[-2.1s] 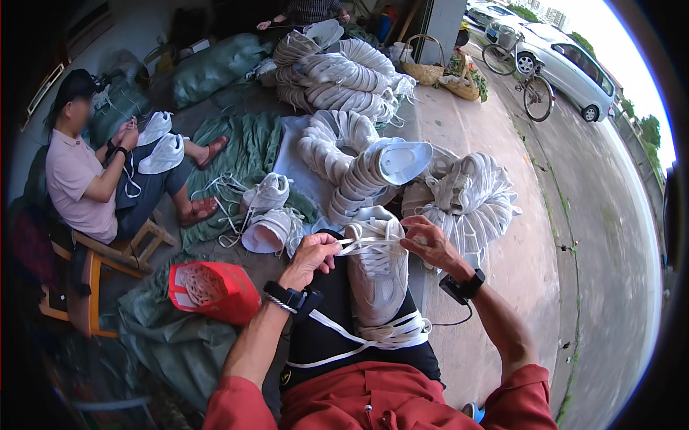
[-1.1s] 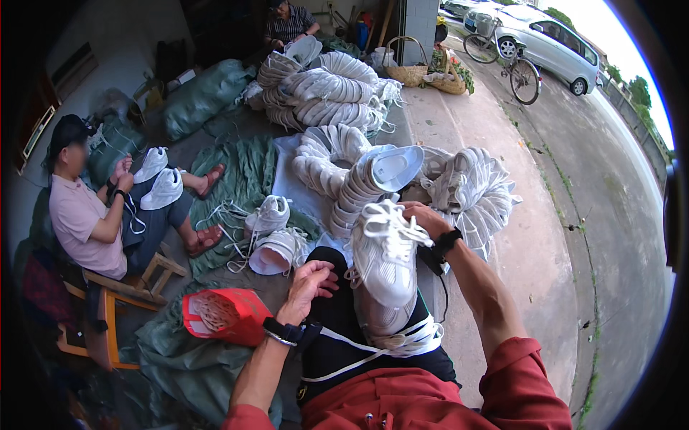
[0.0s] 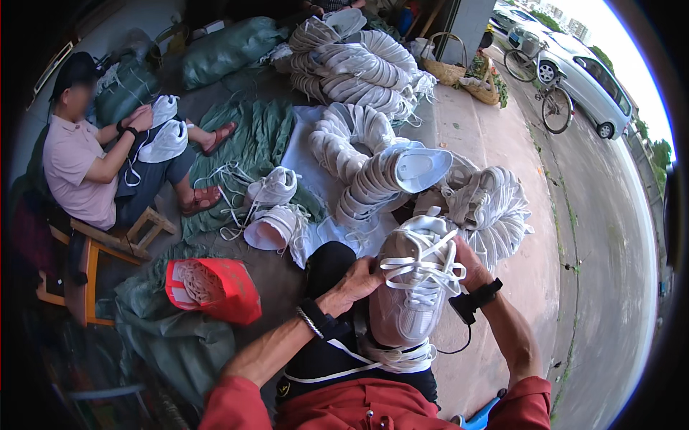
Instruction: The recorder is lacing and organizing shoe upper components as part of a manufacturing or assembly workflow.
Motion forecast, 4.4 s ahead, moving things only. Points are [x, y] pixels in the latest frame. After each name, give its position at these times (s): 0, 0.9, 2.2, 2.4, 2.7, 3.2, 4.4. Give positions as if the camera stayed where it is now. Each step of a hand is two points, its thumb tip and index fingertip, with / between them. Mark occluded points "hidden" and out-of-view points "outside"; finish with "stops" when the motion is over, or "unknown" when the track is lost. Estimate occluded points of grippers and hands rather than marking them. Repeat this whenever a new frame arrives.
laced white shoe uppers: [413, 279] [390, 238] [396, 241] stops
small stack of white shoe uppers: [274, 229] [274, 229] [257, 239] [264, 216] [332, 253] [390, 346] [386, 276]
left hand: [400, 272]/[393, 267] [278, 257]/[277, 261] [232, 236]/[242, 232] [231, 211]/[248, 202] [291, 230]/[324, 214] [336, 344]/[370, 333] [378, 280]/[365, 268]
right hand: [451, 234]/[433, 237] [367, 248]/[369, 234] [379, 249]/[381, 240] [376, 216]/[377, 206] [395, 245]/[369, 200] [436, 308]/[423, 279] [398, 306]/[406, 290]

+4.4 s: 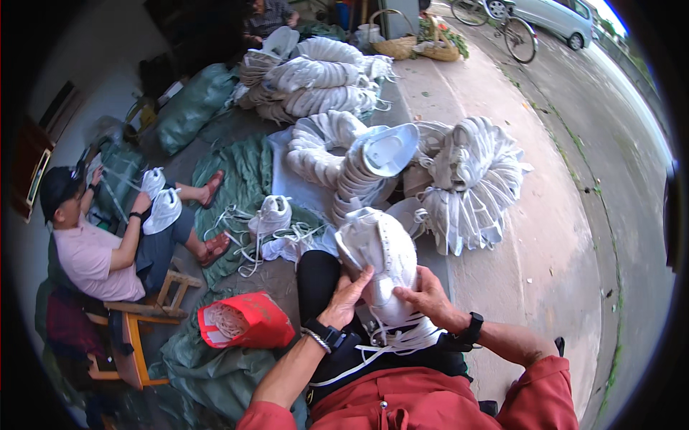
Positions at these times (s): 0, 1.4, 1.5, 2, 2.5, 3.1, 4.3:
small stack of white shoe uppers: [379, 263] [377, 269] [381, 269] [376, 258] [270, 219] [259, 270] [283, 250]
left hand: [370, 269]/[363, 261] [374, 304]/[370, 290] [380, 306]/[367, 284] [379, 294]/[357, 269] [270, 247]/[266, 238] [265, 279]/[266, 281] [285, 197]/[284, 204]
right hand: [396, 289]/[406, 271] [397, 221]/[386, 219] [408, 218]/[394, 218] [385, 203]/[382, 201] [349, 223]/[349, 217] [370, 228]/[367, 231] [368, 219]/[365, 224]

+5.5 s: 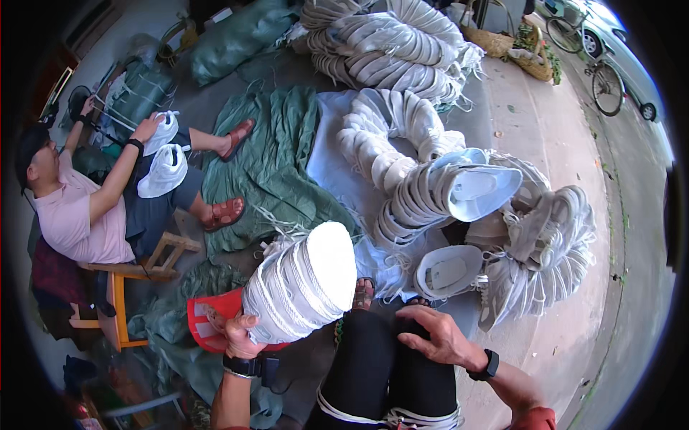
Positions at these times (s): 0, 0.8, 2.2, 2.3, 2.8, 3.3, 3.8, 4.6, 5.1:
thick stack of white shoe uppers: [299, 284] [260, 424] outside outside outside outside [406, 420] [401, 387] [409, 383]
left hand: [251, 319]/[269, 286] outside/[193, 426] outside outside outside outside/[330, 426] [415, 415]/[409, 386] [339, 341]/[355, 315] [361, 382]/[379, 357]
right hand: [404, 340]/[405, 314] outside [435, 423]/[417, 390] [435, 423]/[417, 391] outside/[397, 406] [435, 419]/[417, 389] [470, 391]/[445, 373] [445, 392]/[442, 344] [471, 374]/[459, 333]

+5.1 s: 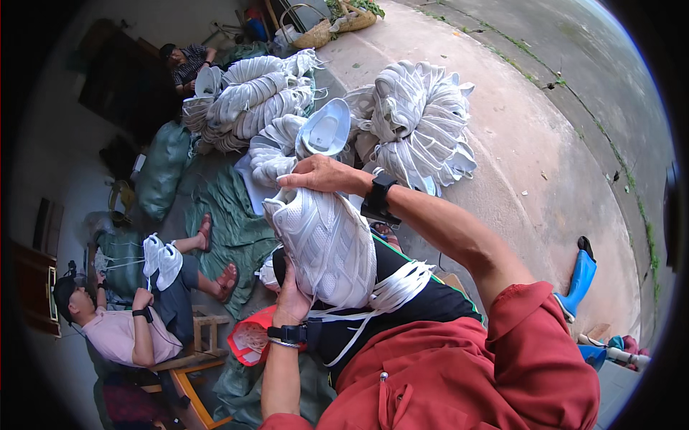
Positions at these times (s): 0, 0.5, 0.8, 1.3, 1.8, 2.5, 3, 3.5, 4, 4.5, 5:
thick stack of white shoe uppers: [323, 245] [328, 231] [329, 237] [338, 234] [339, 234] [336, 235] [337, 233] [332, 238] [320, 236] stops
white shoelace: hidden hidden hidden hidden [357, 278] [339, 279] [318, 227] [310, 248] [296, 313] [251, 317] [304, 236]
left hand: [287, 259]/[306, 249] [291, 240]/[310, 233] [297, 245]/[317, 240] [340, 270]/[359, 270] [369, 282]/[362, 273] [327, 255]/[318, 261] [318, 234]/[314, 238] [323, 256]/[323, 260] [318, 374]/[332, 383] [180, 372]/[194, 382] [215, 352]/[220, 343]
right hand: [285, 185]/[294, 185] [271, 193]/[273, 159] [278, 193]/[279, 173] [287, 190]/[286, 185] [287, 202]/[287, 191] [288, 207]/[284, 193] [311, 190]/[296, 177] [302, 211]/[281, 196] [334, 220]/[324, 222] [337, 312]/[337, 305] [390, 81]/[392, 94]

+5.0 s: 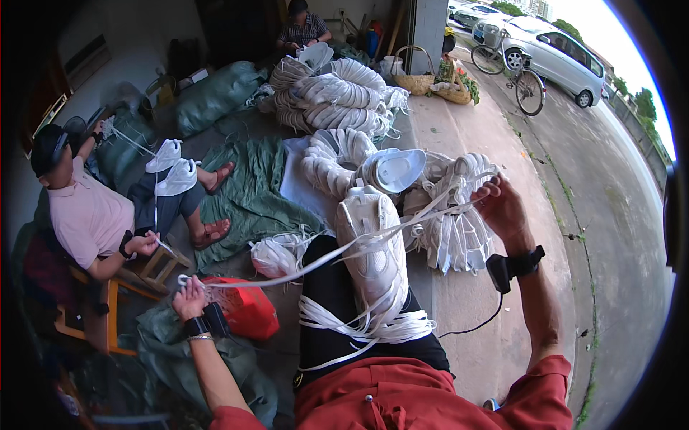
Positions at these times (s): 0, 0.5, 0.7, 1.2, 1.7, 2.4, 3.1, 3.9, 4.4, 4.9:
white shoelace: [361, 241] [378, 230] [376, 233] [375, 237] [369, 236] [354, 246] [344, 249] [334, 252] [339, 252] [370, 239]
left hand: [179, 287]/[187, 282] [314, 249]/[333, 252] [241, 254]/[245, 254] [174, 342]/[174, 346] [262, 264]/[266, 263] [345, 244]/[345, 255] [332, 247]/[331, 256] [347, 240]/[341, 222] [336, 249]/[335, 241] [364, 236]/[363, 224]
right hand: [502, 176]/[500, 186] [564, 158]/[563, 162] [589, 180]/[589, 185] [596, 240]/[597, 243] [495, 230]/[492, 234] [355, 230]/[353, 226] [342, 240]/[342, 233] [348, 238]/[346, 220] [344, 243]/[343, 239] [387, 230]/[386, 230]

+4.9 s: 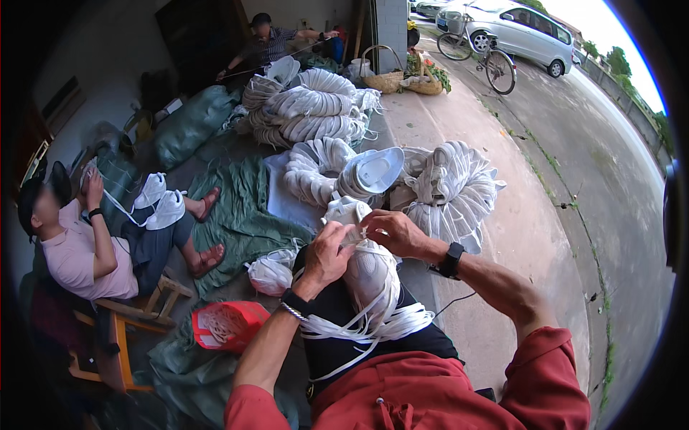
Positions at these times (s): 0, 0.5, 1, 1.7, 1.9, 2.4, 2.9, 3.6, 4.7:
white shoelace: [357, 243] [356, 251] [364, 244] [362, 244] [362, 247] [278, 264] [353, 234] stops
left hand: [350, 241]/[348, 230] [411, 296]/[405, 298] [364, 239]/[367, 230] [363, 234]/[365, 239] [356, 234]/[356, 237] [232, 276]/[237, 278] [232, 271]/[235, 268] [170, 321]/[176, 320] [335, 249]/[333, 246]
right hand: [371, 231]/[371, 232] [377, 238]/[376, 243] [370, 232]/[374, 234] [374, 235]/[368, 229] [371, 236]/[371, 231] [320, 270]/[315, 264] [465, 135]/[464, 137] [522, 146]/[520, 146] [351, 200]/[354, 209]

